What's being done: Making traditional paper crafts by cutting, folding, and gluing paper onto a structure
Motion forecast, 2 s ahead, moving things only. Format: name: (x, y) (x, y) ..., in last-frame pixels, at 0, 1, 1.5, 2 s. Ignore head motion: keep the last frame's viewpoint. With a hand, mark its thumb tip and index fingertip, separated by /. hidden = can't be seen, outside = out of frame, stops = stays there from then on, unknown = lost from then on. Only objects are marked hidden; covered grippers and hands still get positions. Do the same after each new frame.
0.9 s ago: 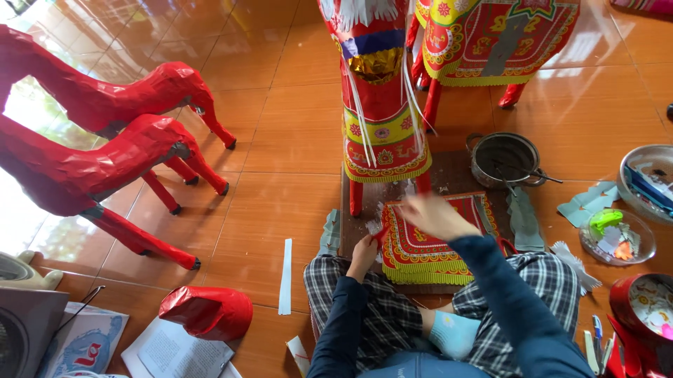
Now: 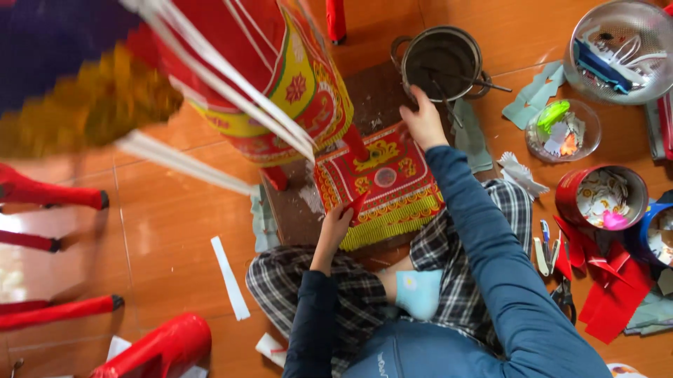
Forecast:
small red paper piece: (357, 205) (354, 213) (358, 243) (342, 223)
left hand: (352, 211)/(352, 210) (347, 219)/(351, 216) (357, 242)/(363, 240) (338, 227)/(342, 224)
right hand: (401, 114)/(407, 92) (364, 193)/(358, 185) (368, 245)/(368, 243) (420, 191)/(418, 191)

